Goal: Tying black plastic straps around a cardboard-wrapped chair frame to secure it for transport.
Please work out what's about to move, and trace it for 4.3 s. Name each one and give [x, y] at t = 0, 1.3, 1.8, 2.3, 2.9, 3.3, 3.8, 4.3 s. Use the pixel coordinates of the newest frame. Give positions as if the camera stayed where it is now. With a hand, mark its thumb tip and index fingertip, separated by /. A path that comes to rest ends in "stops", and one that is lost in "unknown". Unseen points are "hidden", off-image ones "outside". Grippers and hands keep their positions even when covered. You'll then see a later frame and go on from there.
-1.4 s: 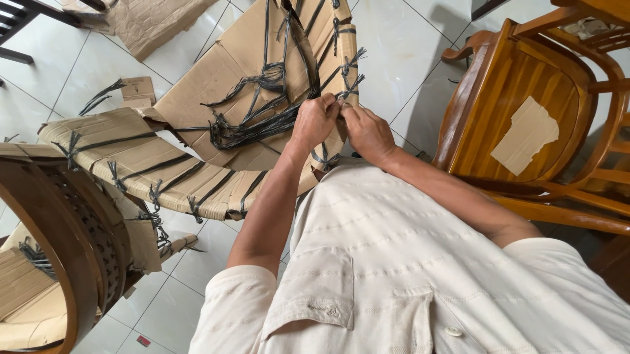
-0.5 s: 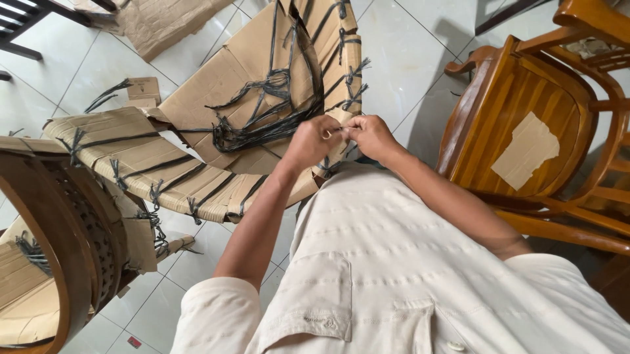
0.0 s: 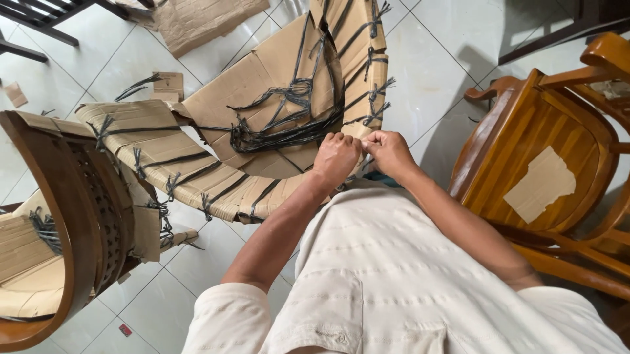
black plastic strap: [362, 144] [380, 140] [361, 129] [360, 135] [352, 129] [354, 130] [359, 132] [363, 130]
left hand: [357, 148]/[354, 148] [359, 136]/[360, 142] [363, 142]/[363, 141] [366, 143]/[363, 145] [361, 135]/[361, 140] [359, 133]/[354, 130] [359, 146]/[352, 118] [358, 145]/[356, 117]
right hand: [361, 147]/[358, 147] [398, 154]/[399, 161] [385, 108]/[371, 112] [369, 137]/[361, 135] [363, 141]/[362, 136] [365, 138]/[365, 138] [365, 136]/[363, 134] [362, 141]/[363, 139]

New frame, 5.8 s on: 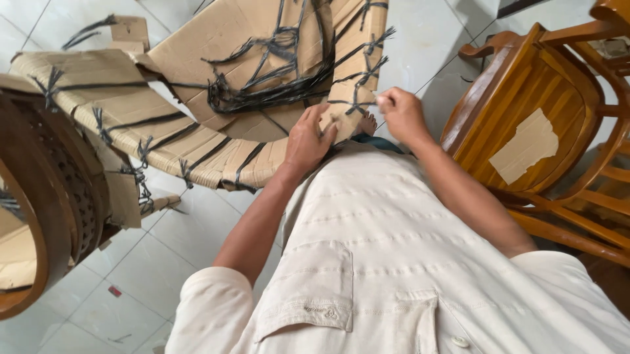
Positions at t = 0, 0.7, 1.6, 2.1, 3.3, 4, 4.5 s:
black plastic strap: [354, 104] [336, 102] stops
black plastic strap: hidden hidden [309, 78] [305, 78] [252, 133] [266, 130] [257, 131]
left hand: [334, 126]/[327, 109] [296, 152]/[287, 154] [269, 136]/[264, 141] [277, 142]/[272, 147] [254, 132]/[266, 120] [196, 103]/[195, 91] [228, 115]/[238, 111]
right hand: [381, 98]/[379, 103] [332, 94]/[323, 89] [307, 76]/[305, 70] [298, 77]/[302, 74] [264, 146]/[263, 147] [331, 144]/[328, 146] [285, 123]/[280, 100]

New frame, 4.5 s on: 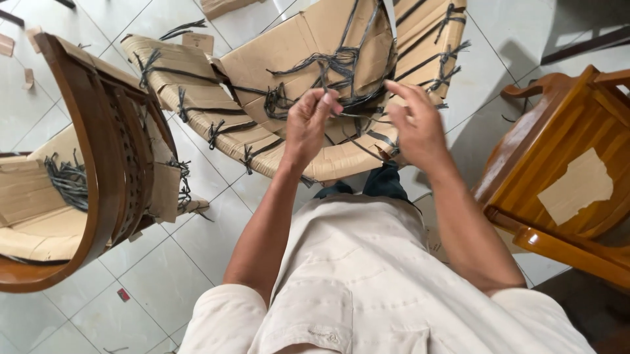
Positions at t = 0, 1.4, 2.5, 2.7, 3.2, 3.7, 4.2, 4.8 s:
black plastic strap: [352, 114] [309, 113] [434, 162] [445, 170] [482, 196] [407, 168] [365, 175] [373, 223]
left hand: [330, 95]/[338, 94] [181, 90]/[196, 91] [330, 106]/[334, 103] [371, 124]/[373, 116] [485, 195]/[479, 187] [394, 143]/[383, 154] [354, 153]/[344, 159] [358, 170]/[332, 160]
right hand: [392, 102]/[386, 84] [414, 126]/[409, 142] [513, 188]/[505, 206] [512, 196]/[505, 213] [496, 199]/[474, 179] [426, 184]/[428, 182] [384, 196]/[383, 196] [375, 233]/[372, 231]

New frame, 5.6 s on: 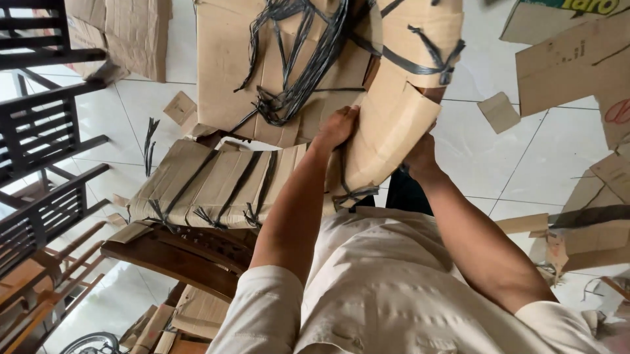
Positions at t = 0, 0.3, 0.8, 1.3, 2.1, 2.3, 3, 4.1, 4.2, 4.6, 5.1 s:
black plastic strap: [375, 108] [348, 98] [345, 96] [403, 145] [439, 164] [432, 162] [435, 177] [410, 162] [409, 160] [398, 154] [403, 160]
left hand: [357, 104]/[354, 114] [356, 101]/[357, 117] [334, 90]/[345, 93] [321, 136]/[332, 136] [421, 156]/[423, 154] [418, 165]/[421, 156] [421, 173]/[408, 181] [402, 148]/[393, 158] [400, 146]/[394, 162] [391, 139]/[395, 133] [406, 142]/[406, 128]
right hand: [400, 134]/[401, 141] [384, 128]/[384, 134] [389, 130]/[387, 135] [431, 147]/[425, 152] [464, 191]/[457, 193] [450, 184]/[448, 182] [466, 187]/[459, 197] [420, 179]/[428, 141] [417, 173]/[421, 146] [407, 172]/[408, 162] [402, 162]/[390, 164]

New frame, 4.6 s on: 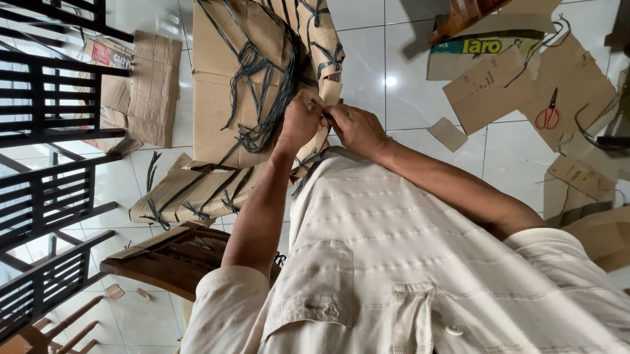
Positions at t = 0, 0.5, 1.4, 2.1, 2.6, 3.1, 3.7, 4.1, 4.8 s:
black plastic strap: [325, 114] [329, 117] [343, 123] [340, 124] [341, 118] [348, 129] [343, 131] [342, 130] [323, 111]
left hand: [321, 108]/[323, 104] [326, 102]/[325, 94] [315, 124]/[318, 125] [330, 123]/[333, 117] [321, 120]/[325, 117] [325, 126]/[324, 132] [326, 113]/[330, 124] [322, 106]/[327, 123] [333, 121]/[334, 120]
right hand: [331, 122]/[329, 114] [328, 119]/[322, 124] [370, 121]/[369, 131] [352, 121]/[358, 130] [361, 106]/[364, 119] [375, 131]/[374, 139] [367, 143]/[372, 151] [360, 142]/[369, 150] [322, 97]/[329, 113]

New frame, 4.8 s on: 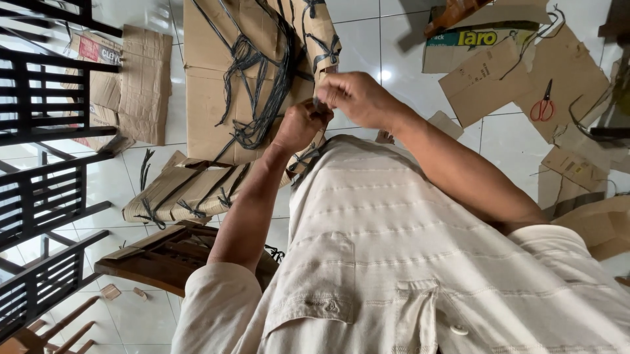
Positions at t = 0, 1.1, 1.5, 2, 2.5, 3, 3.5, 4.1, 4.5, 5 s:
left hand: [329, 116]/[330, 114] [324, 106]/[326, 105] [320, 101]/[323, 105] [318, 114]/[306, 93] [323, 114]/[315, 95] [316, 113]/[317, 108] [324, 115]/[319, 114] [309, 124]/[306, 125] [325, 150]/[304, 128] [309, 153]/[294, 140]
right hand: [318, 91]/[325, 107] [334, 110]/[335, 108] [325, 110]/[325, 103] [323, 106]/[323, 97] [330, 109]/[330, 110] [327, 110]/[328, 117] [326, 107]/[328, 115] [335, 101]/[340, 106] [450, 164]/[450, 169] [443, 187]/[446, 185]

